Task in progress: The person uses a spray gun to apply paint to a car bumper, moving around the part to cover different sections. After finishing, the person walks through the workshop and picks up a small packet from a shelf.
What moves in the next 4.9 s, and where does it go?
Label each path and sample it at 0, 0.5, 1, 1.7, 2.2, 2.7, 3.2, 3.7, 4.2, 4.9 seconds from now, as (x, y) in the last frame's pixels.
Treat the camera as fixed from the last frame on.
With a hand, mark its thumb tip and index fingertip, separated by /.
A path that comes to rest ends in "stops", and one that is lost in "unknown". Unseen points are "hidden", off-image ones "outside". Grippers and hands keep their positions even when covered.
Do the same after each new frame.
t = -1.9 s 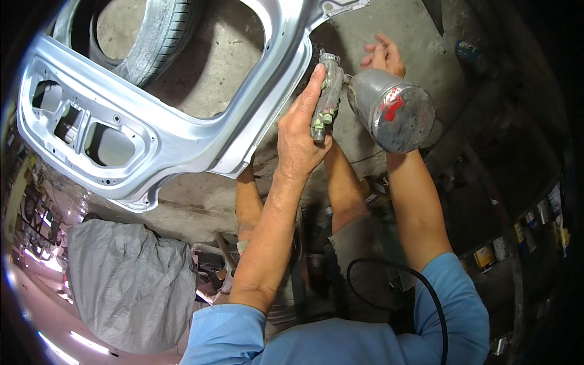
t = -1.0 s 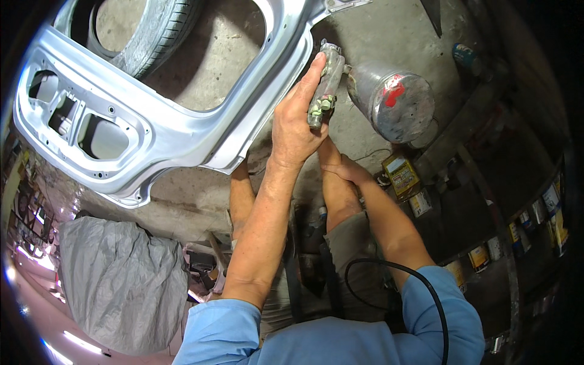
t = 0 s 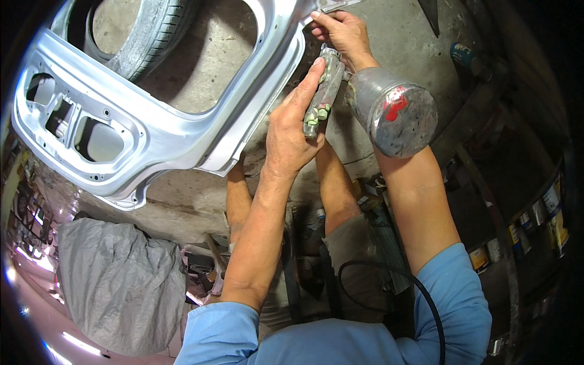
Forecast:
metal spray gun with paint cup: (365, 99) (366, 100) (357, 96) (356, 98) (349, 111) (362, 117) (362, 123) (363, 126) (363, 126) (351, 129)
left hand: (323, 105)/(323, 60) (319, 110)/(320, 60) (308, 113)/(310, 57) (310, 108)/(306, 59) (309, 116)/(300, 66) (317, 119)/(318, 69) (318, 128)/(326, 77) (324, 131)/(327, 81) (322, 129)/(329, 83) (307, 131)/(312, 83)
right hand: (313, 12)/(313, 18) (334, 18)/(329, 25) (304, 33)/(315, 21) (339, 3)/(342, 7) (414, 4)/(415, 7) (339, 27)/(344, 29) (343, 23)/(336, 20) (335, 27)/(335, 37) (343, 7)/(340, 14) (360, 3)/(353, 10)

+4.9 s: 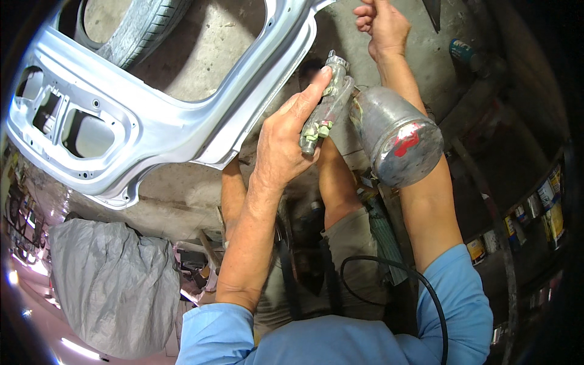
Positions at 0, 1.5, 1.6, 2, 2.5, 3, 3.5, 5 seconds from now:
metal spray gun with paint cup: (369, 119) (357, 135) (355, 134) (370, 149) (369, 132) (368, 122) (365, 132) (249, 223)
left hand: (319, 120)/(332, 69) (306, 133)/(313, 81) (304, 134)/(311, 81) (308, 145)/(328, 92) (314, 133)/(323, 77) (317, 126)/(323, 68) (313, 133)/(316, 73) (228, 225)/(213, 205)
right hand: outside/(362, 1) (381, 18)/outside (384, 18)/outside outside outside outside outside (259, 168)/(260, 157)

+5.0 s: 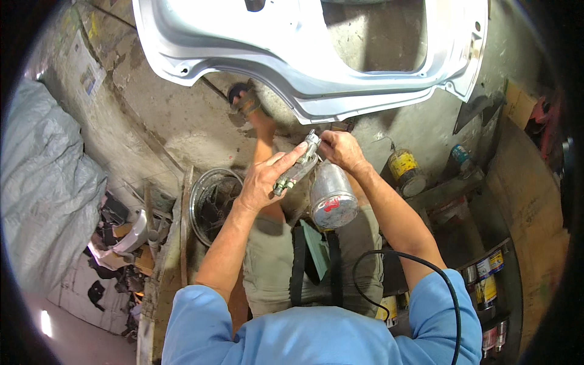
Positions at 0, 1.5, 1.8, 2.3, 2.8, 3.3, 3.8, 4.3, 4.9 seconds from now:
metal spray gun with paint cup: (324, 181) (291, 208) (338, 211) (504, 101) (435, 4) outside outside (425, 40) hidden
black air hose: (214, 90) (214, 90) (214, 90) (331, 151) (306, 144) (309, 127) (311, 95) (313, 155) (321, 43)
left hand: (285, 175)/(302, 145) (264, 195)/(271, 171) (313, 202)/(318, 171) (493, 161)/(485, 104) (426, 37)/(424, 40) outside/(398, 9) outside (433, 37)/(397, 35) unknown
right hand: (320, 146)/(322, 138) (287, 124)/(282, 98) (280, 194)/(284, 173) (340, 168)/(343, 171) (329, 189)/(340, 164) (349, 187)/(372, 183) (359, 183)/(377, 178) stops

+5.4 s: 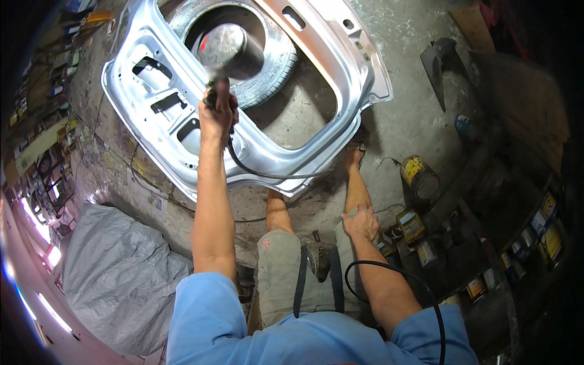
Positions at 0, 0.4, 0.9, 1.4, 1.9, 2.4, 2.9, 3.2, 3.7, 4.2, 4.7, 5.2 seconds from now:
metal spray gun with paint cup: (228, 59) (261, 121) (206, 42) (265, 128) (224, 50) (261, 62) (284, 78) (252, 16) (284, 49) (284, 60) (243, 10) (314, 87)
black air hose: (269, 176) (288, 218) (265, 164) (284, 212) (269, 170) (273, 179) (285, 192) (284, 156) (294, 177) (290, 174) (278, 154) (269, 187)
left hand: (223, 79)/(230, 99) (250, 131)/(255, 146) (202, 65)/(217, 79) (255, 139)/(257, 151) (220, 71)/(229, 89) (251, 80)/(252, 94) (272, 95)/(271, 109) (248, 38)/(251, 56) (276, 67)/(274, 83) (274, 78)/(273, 91) (241, 32)/(241, 54) (298, 102)/(288, 115)
right hand: (346, 217)/(363, 208) (346, 214)/(362, 206) (346, 215)/(362, 207) (345, 219)/(360, 210) (345, 217)/(361, 209) (345, 217)/(360, 209) (347, 214)/(361, 208) (352, 212)/(365, 204) (364, 204)/(375, 195) (359, 207)/(370, 198) (349, 211)/(364, 195) (282, 202)/(286, 186)

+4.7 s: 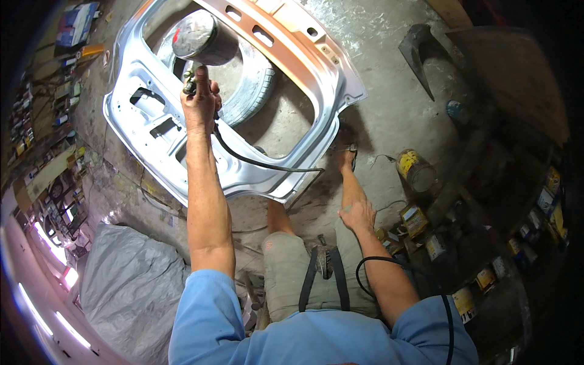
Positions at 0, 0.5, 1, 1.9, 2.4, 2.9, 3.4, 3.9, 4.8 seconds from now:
metal spray gun with paint cup: (203, 46) (274, 101) (208, 30) (261, 34) outside (290, 65) (303, 143) (266, 145) (289, 155)
black air hose: (261, 164) (259, 195) (254, 161) (263, 186) (277, 140) (296, 204) (300, 258) (308, 245) (300, 248)
left hand: (202, 66)/(210, 82) (258, 118)/(256, 129) (202, 48)/(207, 61) (249, 46)/(244, 68) outside/(226, 14) (280, 77)/(272, 87) (293, 158)/(291, 154) (260, 163)/(265, 169) (280, 166)/(275, 151)
right hand: (340, 211)/(355, 194) (275, 209)/(277, 193) (323, 191)/(328, 189) (332, 219)/(333, 212) (340, 202)/(341, 198) (353, 208)/(351, 202) (354, 236)/(351, 231) (363, 245)/(365, 239) (351, 249)/(352, 242)

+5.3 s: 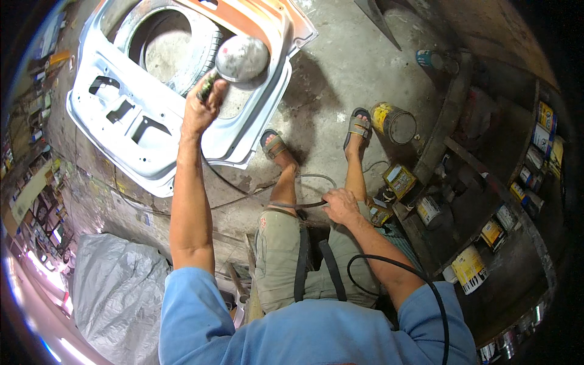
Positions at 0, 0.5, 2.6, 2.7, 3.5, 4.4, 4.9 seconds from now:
metal spray gun with paint cup: (237, 66) (297, 129) (320, 155) (322, 144) (279, 218) (281, 200) (311, 148)
black air hose: (260, 199) (339, 221) (316, 206) (312, 203) (358, 236) (351, 230) (345, 214)
left hand: (225, 83)/(223, 82) (292, 145)/(283, 135) (328, 175)/(324, 169) (332, 168)/(326, 161) (286, 227)/(295, 221) (294, 210)/(281, 208) (316, 167)/(290, 166)
right hand: (326, 210)/(326, 200) (367, 215)/(382, 184) (400, 198)/(403, 173) (400, 198)/(402, 172) (392, 201)/(396, 177) stops

